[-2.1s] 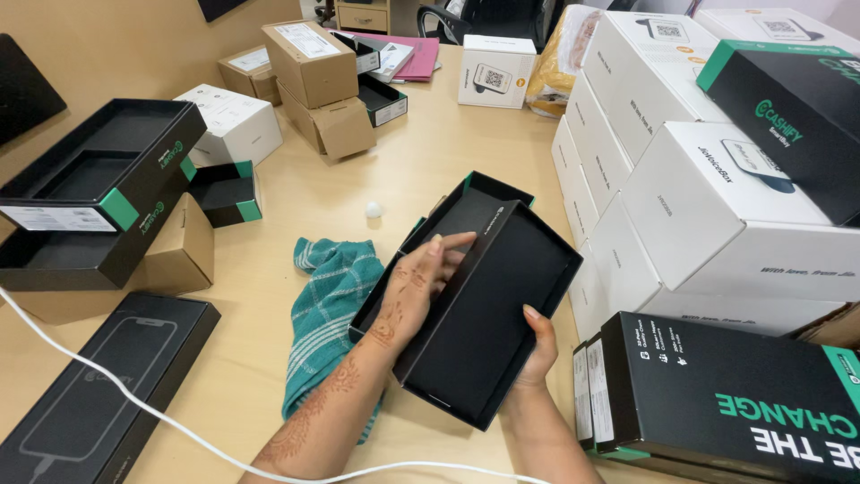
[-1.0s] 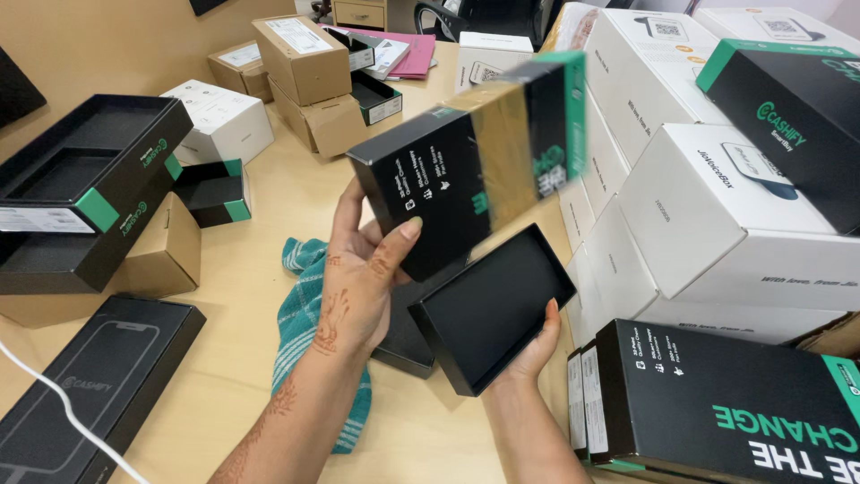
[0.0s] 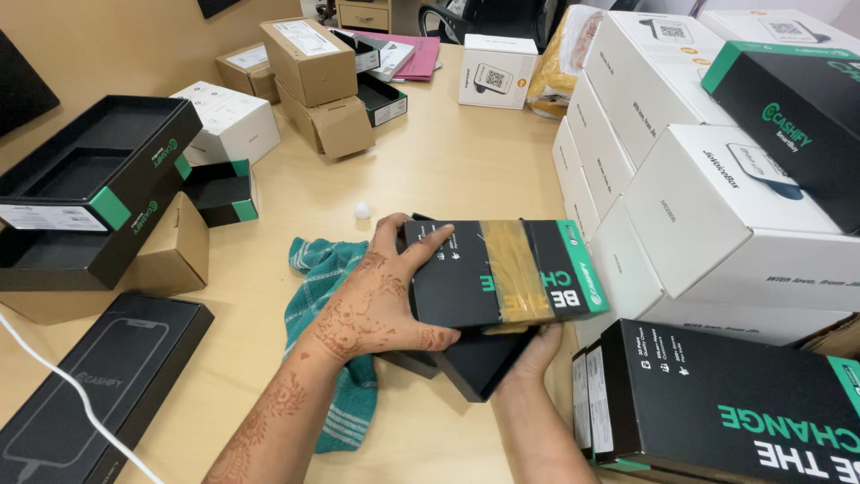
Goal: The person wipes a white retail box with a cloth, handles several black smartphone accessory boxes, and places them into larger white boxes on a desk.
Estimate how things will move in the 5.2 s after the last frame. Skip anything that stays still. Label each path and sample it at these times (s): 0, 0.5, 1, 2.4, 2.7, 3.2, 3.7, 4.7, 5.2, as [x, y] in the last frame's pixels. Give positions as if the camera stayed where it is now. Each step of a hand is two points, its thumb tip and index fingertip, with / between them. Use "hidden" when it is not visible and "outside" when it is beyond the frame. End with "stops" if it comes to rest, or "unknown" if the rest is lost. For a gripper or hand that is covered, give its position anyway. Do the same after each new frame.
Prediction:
black and green box lid with brown tape: [504, 273] [497, 257] [492, 261] [510, 277] [504, 280] [493, 270] [517, 251] [859, 306] [776, 375]
plain black box tray: [484, 352] [522, 316] [531, 304] [502, 340] [491, 354] hidden hidden hidden hidden
left hand: [454, 348]/[450, 225] [459, 352]/[430, 249] [473, 329]/[449, 241] [481, 344]/[474, 252] [480, 352]/[473, 255] [487, 354]/[473, 248] [418, 233]/[399, 191] outside/[656, 221] outside/[658, 330]
right hand: [554, 294]/[521, 267] [575, 301]/[526, 264] [565, 292]/[517, 255] [560, 307]/[508, 265] [554, 310]/[503, 265] [529, 280]/[506, 258] [573, 291]/[540, 244] outside outside

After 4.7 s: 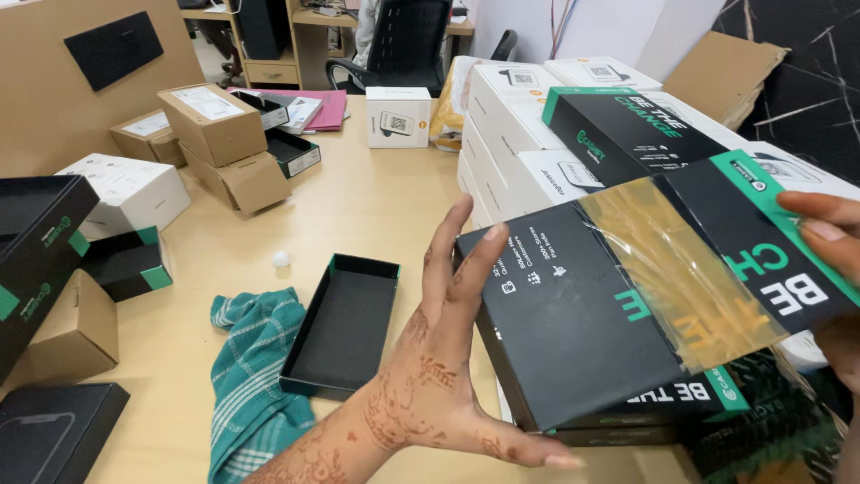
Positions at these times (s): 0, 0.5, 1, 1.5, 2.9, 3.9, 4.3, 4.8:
black and green box lid with brown tape: [658, 280] [640, 345] [619, 347] stops
black box tray with phone outline: [47, 437] [47, 437] [47, 437] [47, 437] outside [208, 345] [270, 243] [417, 313]
teal checked towel: [255, 383] [255, 383] [255, 383] [255, 383] [255, 383] [286, 368] [238, 361] [238, 361]
left hand: [548, 468]/[490, 240] [557, 449]/[540, 322] [563, 420]/[545, 320] [566, 419]/[537, 321] [189, 361]/[132, 348] [233, 388]/[214, 304] [254, 268]/[279, 253] [411, 332]/[406, 306]
right hand: [811, 247]/[798, 206] [742, 319]/[717, 300] [653, 326]/[653, 294] [653, 322]/[653, 301] [350, 382]/[374, 326] [385, 352]/[397, 322] [375, 356]/[380, 324] [468, 328]/[428, 317]

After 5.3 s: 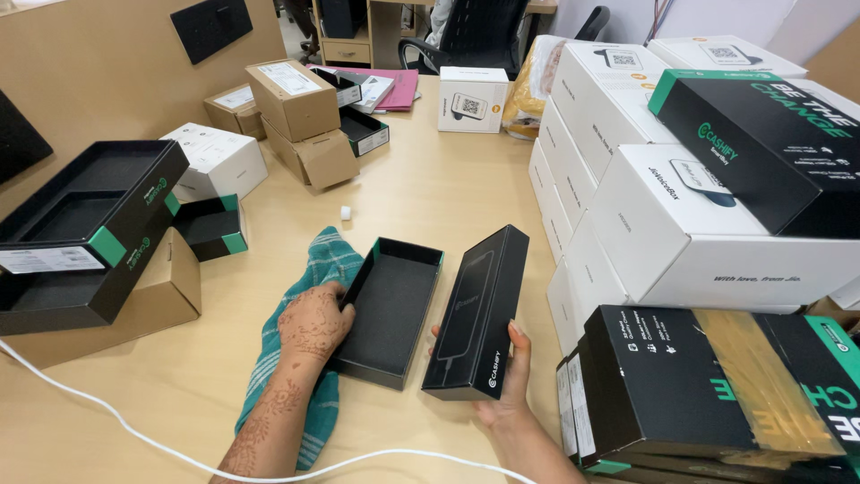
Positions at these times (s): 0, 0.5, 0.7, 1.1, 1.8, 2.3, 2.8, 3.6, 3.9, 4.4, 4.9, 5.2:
black and green Cashify box lid: [387, 309] [408, 296] [417, 293] [455, 291] [461, 291] [481, 304] [490, 302] [464, 289] [536, 275] [711, 342] [762, 372] [771, 364]
black box tray with phone outline: [478, 315] [479, 316] [479, 317] [493, 325] [496, 328] [492, 358] hidden hidden hidden hidden hidden hidden
left hand: [350, 308]/[342, 293] [392, 294]/[384, 252] [399, 312]/[410, 267] [480, 331]/[455, 262] [462, 336]/[434, 264] [470, 349]/[452, 280] [474, 383]/[463, 288] [364, 276]/[378, 254] [402, 264]/[396, 223] [494, 279]/[533, 277] [617, 303]/[600, 252] [647, 320]/[608, 256]
right hand: [514, 322]/[460, 313] [515, 322]/[478, 320] [515, 323]/[477, 320] [515, 327]/[480, 315] [509, 326]/[472, 316] [504, 325]/[470, 316] [516, 318]/[483, 303] [562, 322]/[588, 257] [672, 310]/[693, 239] [858, 357]/outside outside outside

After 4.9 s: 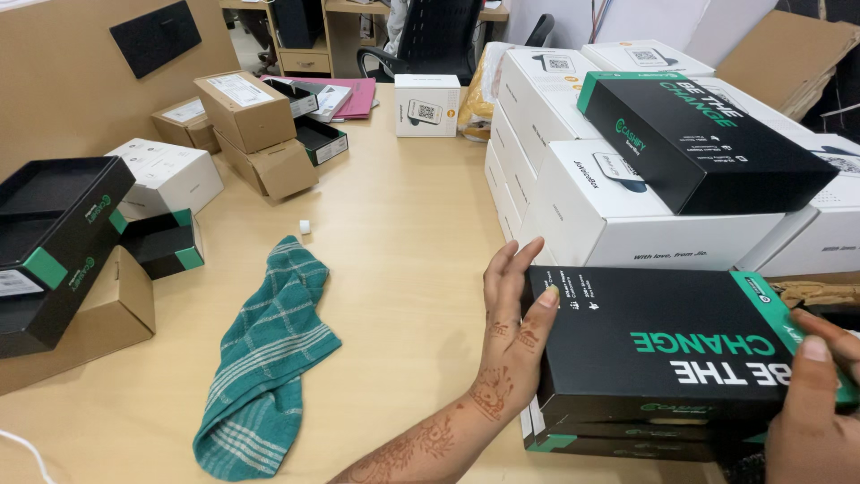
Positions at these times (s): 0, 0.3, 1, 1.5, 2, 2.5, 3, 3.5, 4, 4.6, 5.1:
black and green Cashify box lid: [679, 340] [689, 334] [658, 332] stops
black and green Cashify box lid: [51, 229] [51, 229] [51, 229] [114, 214] [412, 299] [422, 300] [427, 297] [401, 300] [420, 289] [395, 331] [395, 331]
black box tray with compartment: [40, 211] [40, 211] [40, 211] [110, 200] [402, 286] [402, 278] [396, 271] [335, 268] [194, 214] [396, 251] [432, 300]
left hand: [550, 287]/[538, 242] [576, 301]/[546, 246] [165, 240]/[63, 204] [146, 266]/[125, 252] [405, 341]/[385, 346] [387, 325]/[382, 347] [369, 311]/[365, 328] [291, 269]/[294, 295] [74, 246]/[108, 256] [398, 331]/[391, 316] [378, 324]/[365, 283]
right hand: [815, 341]/[814, 319] [835, 355]/[810, 329] [346, 406]/[346, 359] [355, 372]/[344, 356] [443, 317]/[402, 310] [430, 318]/[407, 319] [423, 313]/[396, 312] [420, 312]/[392, 310] [458, 304]/[424, 287] [421, 311]/[403, 306] [453, 309]/[433, 300]

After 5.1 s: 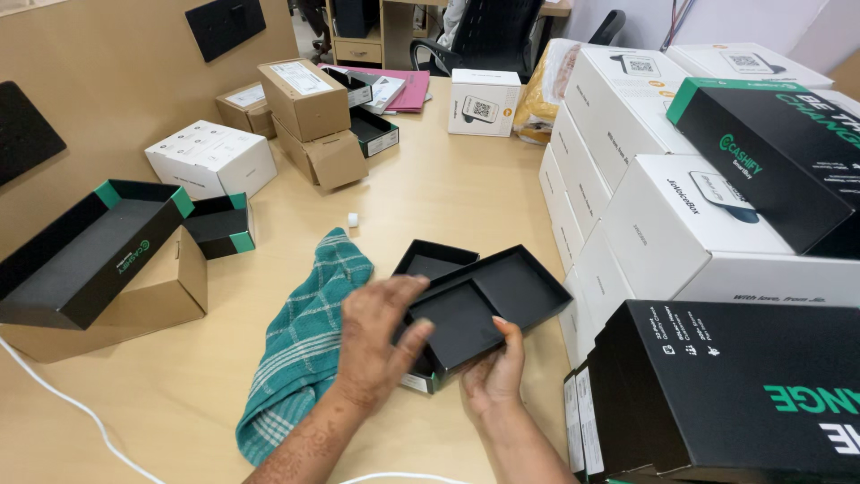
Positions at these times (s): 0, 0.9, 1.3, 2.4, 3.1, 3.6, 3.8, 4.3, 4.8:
black and green Cashify box lid: [430, 289] [409, 253] [457, 281] [465, 303] [472, 310] [480, 316] [480, 291] [524, 178] [758, 110]
black box tray with compartment: [481, 307] [471, 308] [504, 304] [505, 311] [505, 319] hidden hidden hidden hidden
left hand: [427, 329]/[416, 284] [369, 283]/[360, 247] [451, 351]/[419, 271] [460, 358]/[437, 281] [465, 363]/[441, 287] [473, 376]/[452, 295] [425, 324]/[412, 267] [400, 251]/[387, 195] [683, 199]/[658, 156]
right hand: [500, 317]/[478, 304] [477, 323]/[459, 313] [480, 331]/[467, 311] [505, 312]/[463, 292] [505, 311]/[462, 296] [497, 313]/[455, 299] [508, 288]/[463, 266] [635, 216]/[713, 139] outside

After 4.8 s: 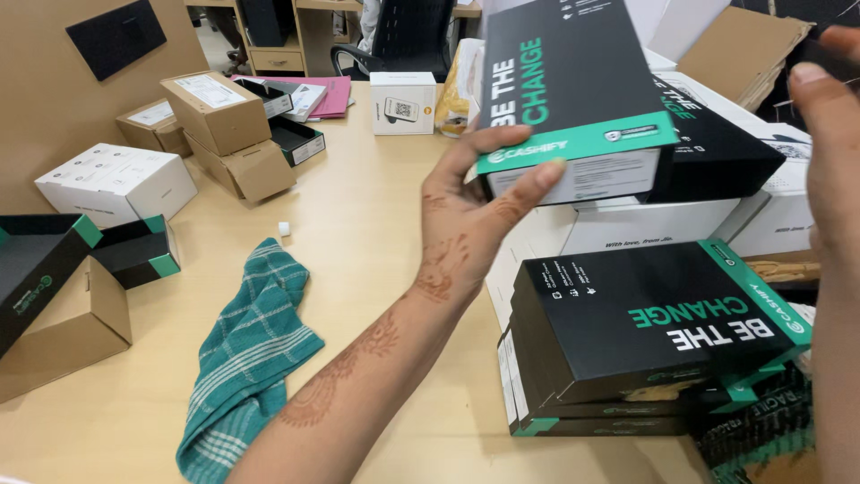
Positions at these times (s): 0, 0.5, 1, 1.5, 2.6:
black and green Cashify box lid: [571, 94] [669, 102] [691, 94] [694, 98] [630, 93]
left hand: [548, 173]/[530, 139] [699, 156]/[657, 90] [724, 168]/[689, 83] [715, 161]/[685, 83] [294, 242]/[275, 215]
right hand: [795, 92]/[815, 58] [802, 126]/[780, 108] [826, 138]/[774, 151] [822, 135]/[787, 126] [450, 315]/[468, 233]

